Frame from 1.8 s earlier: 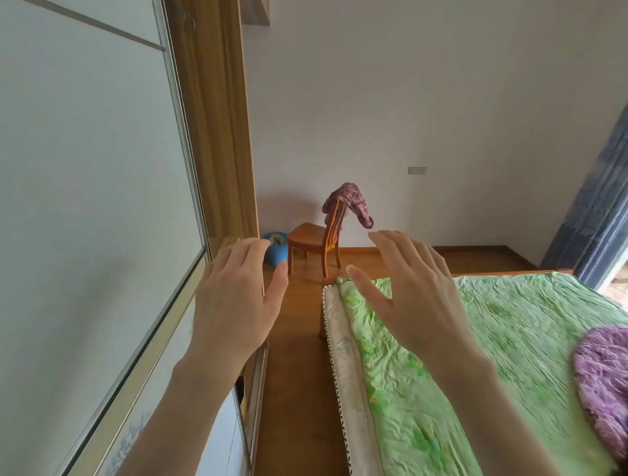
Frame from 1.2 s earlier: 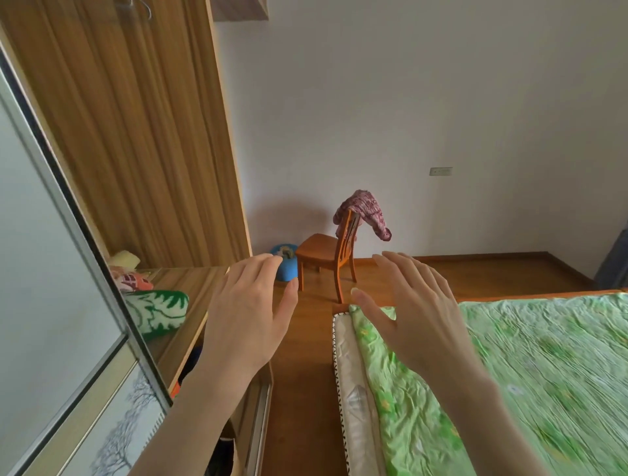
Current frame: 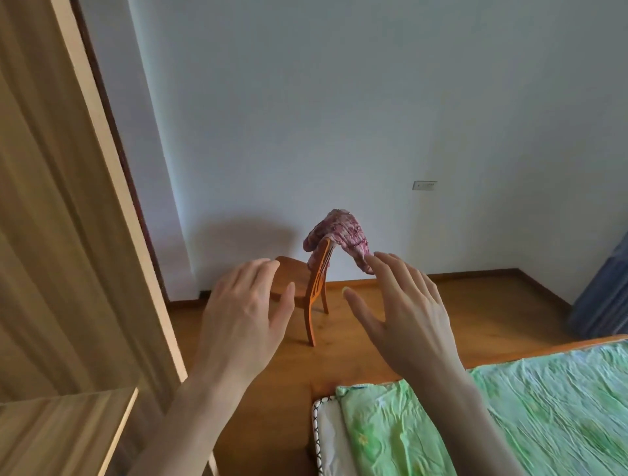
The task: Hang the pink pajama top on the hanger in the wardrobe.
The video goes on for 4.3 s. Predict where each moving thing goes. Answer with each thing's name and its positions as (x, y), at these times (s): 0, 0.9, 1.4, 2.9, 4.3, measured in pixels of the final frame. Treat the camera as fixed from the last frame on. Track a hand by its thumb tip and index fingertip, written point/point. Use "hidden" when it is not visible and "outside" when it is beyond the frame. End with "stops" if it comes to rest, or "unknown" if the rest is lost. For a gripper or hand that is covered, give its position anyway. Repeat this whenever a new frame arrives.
left hand: (288, 285)/(273, 269) (302, 195)/(297, 187) (315, 177)/(312, 176) (371, 186)/(366, 185) (364, 222)/(356, 227)
right hand: (351, 290)/(371, 261) (330, 196)/(343, 188) (338, 184)/(353, 178) (378, 196)/(381, 189) (365, 215)/(361, 218)

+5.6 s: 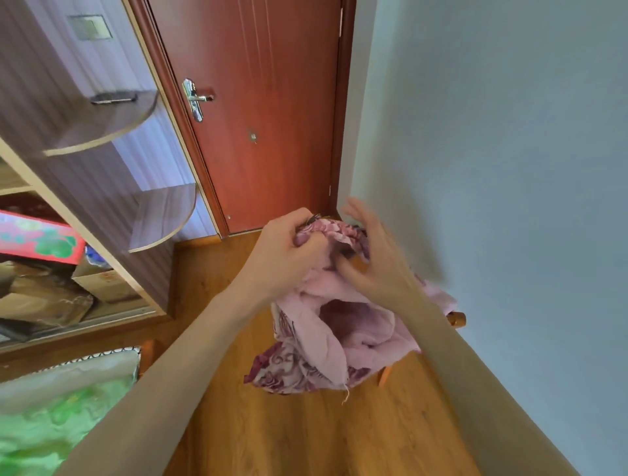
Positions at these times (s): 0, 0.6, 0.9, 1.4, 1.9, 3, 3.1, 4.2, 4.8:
pink floral pajama top: (334, 319) (313, 188) (287, 174) (146, 118) outside outside outside outside outside
left hand: (312, 236)/(297, 242) (279, 167)/(263, 166) (215, 174)/(229, 197) outside unknown
right hand: (341, 256)/(345, 202) outside outside outside outside outside outside outside outside

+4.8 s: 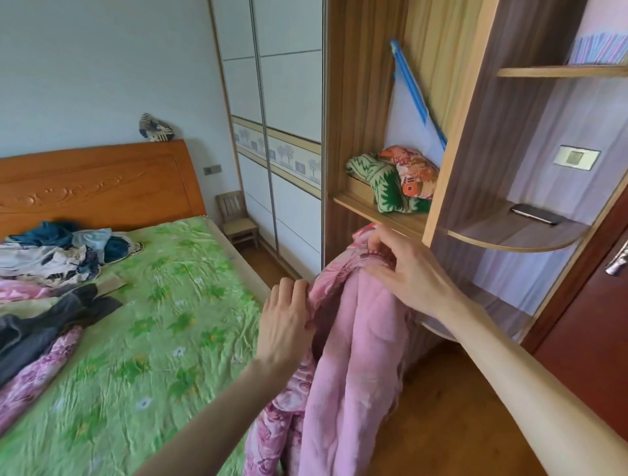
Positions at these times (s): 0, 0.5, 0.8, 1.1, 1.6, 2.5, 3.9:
pink floral pajama top: (339, 363) (394, 370) (411, 363) (433, 363) (468, 349) (403, 253) (380, 156)
left hand: (308, 322)/(308, 294) (310, 294)/(317, 286) (339, 292)/(341, 274) (353, 306)/(345, 305) (398, 246)/(386, 250) (365, 172)/(349, 183) (352, 110)/(342, 123)
right hand: (365, 265)/(372, 257) (439, 263)/(436, 252) (478, 247)/(469, 246) (503, 257)/(496, 246) (525, 257)/(539, 277) (432, 176)/(435, 181) (391, 111)/(393, 113)

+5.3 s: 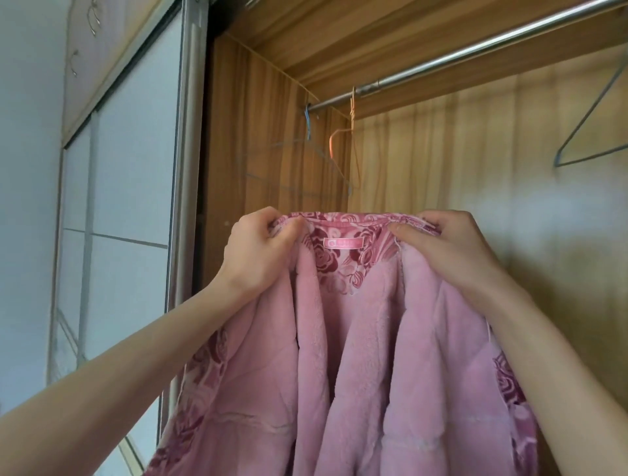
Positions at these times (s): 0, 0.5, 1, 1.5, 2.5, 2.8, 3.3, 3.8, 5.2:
pink floral pajama top: (348, 348) (310, 310) (298, 304) (296, 316) (293, 345) (283, 348) (283, 363) (304, 381) (326, 399)
orange wire hanger: (346, 152) (346, 152) (334, 147) (347, 158) (407, 282) (402, 327) (370, 325) (374, 345) (341, 313)
left hand: (301, 217)/(283, 241) (293, 192)/(285, 207) (313, 199)/(303, 210) (312, 204)/(299, 214) (316, 226)/(304, 236) (300, 231)/(289, 239) (327, 249)/(314, 255) (334, 280)/(327, 293) (306, 282)/(279, 285)
right hand: (391, 224)/(408, 241) (351, 204)/(353, 204) (331, 135)/(327, 143) (369, 161)/(360, 165) (392, 222)/(386, 242) (378, 285)/(378, 293) (338, 280)/(335, 293) (349, 291)/(341, 296) (485, 346)/(465, 344)

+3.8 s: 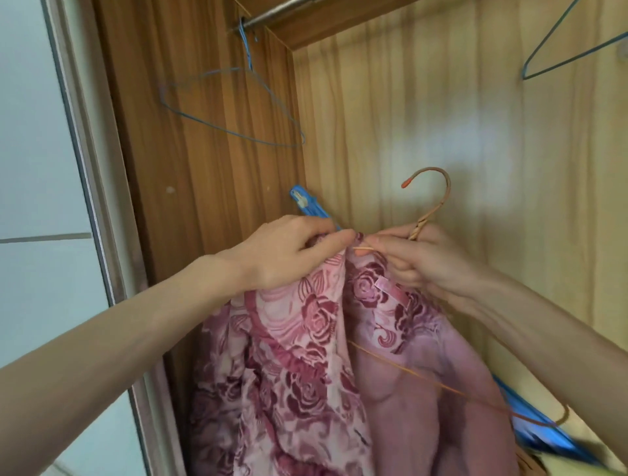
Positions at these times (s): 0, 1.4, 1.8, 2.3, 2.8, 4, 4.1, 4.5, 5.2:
pink floral pajama top: (339, 363) (362, 372) (375, 361) (416, 305) (420, 277) (439, 160) (440, 162) (405, 181) (383, 213)
orange wire hanger: (402, 299) (358, 273) (376, 261) (418, 177) (411, 154) outside (379, 12) (340, 38) (314, 5)
left hand: (353, 234)/(334, 253) (313, 244)/(271, 256) (331, 223)/(285, 245) (366, 140)/(323, 168) (362, 124)/(325, 157) (373, 22)/(350, 32) (377, 33)/(348, 45) (343, 70)/(325, 92) (307, 55)/(318, 63)
right hand: (365, 244)/(355, 252) (512, 271)/(492, 273) (505, 229)/(515, 237) (494, 131)/(492, 149) (480, 130)/(508, 126) outside outside (363, 30)/(366, 35) (325, 24)/outside

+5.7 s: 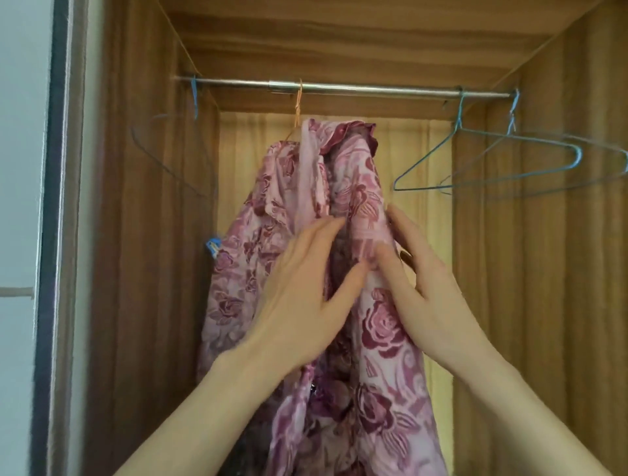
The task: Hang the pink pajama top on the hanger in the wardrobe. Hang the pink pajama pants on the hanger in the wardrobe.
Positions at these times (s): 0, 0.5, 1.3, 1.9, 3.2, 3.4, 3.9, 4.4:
left hand: (361, 261)/(344, 215) (474, 430)/(452, 351) unknown
right hand: (378, 246)/(384, 204) outside/(591, 411) unknown

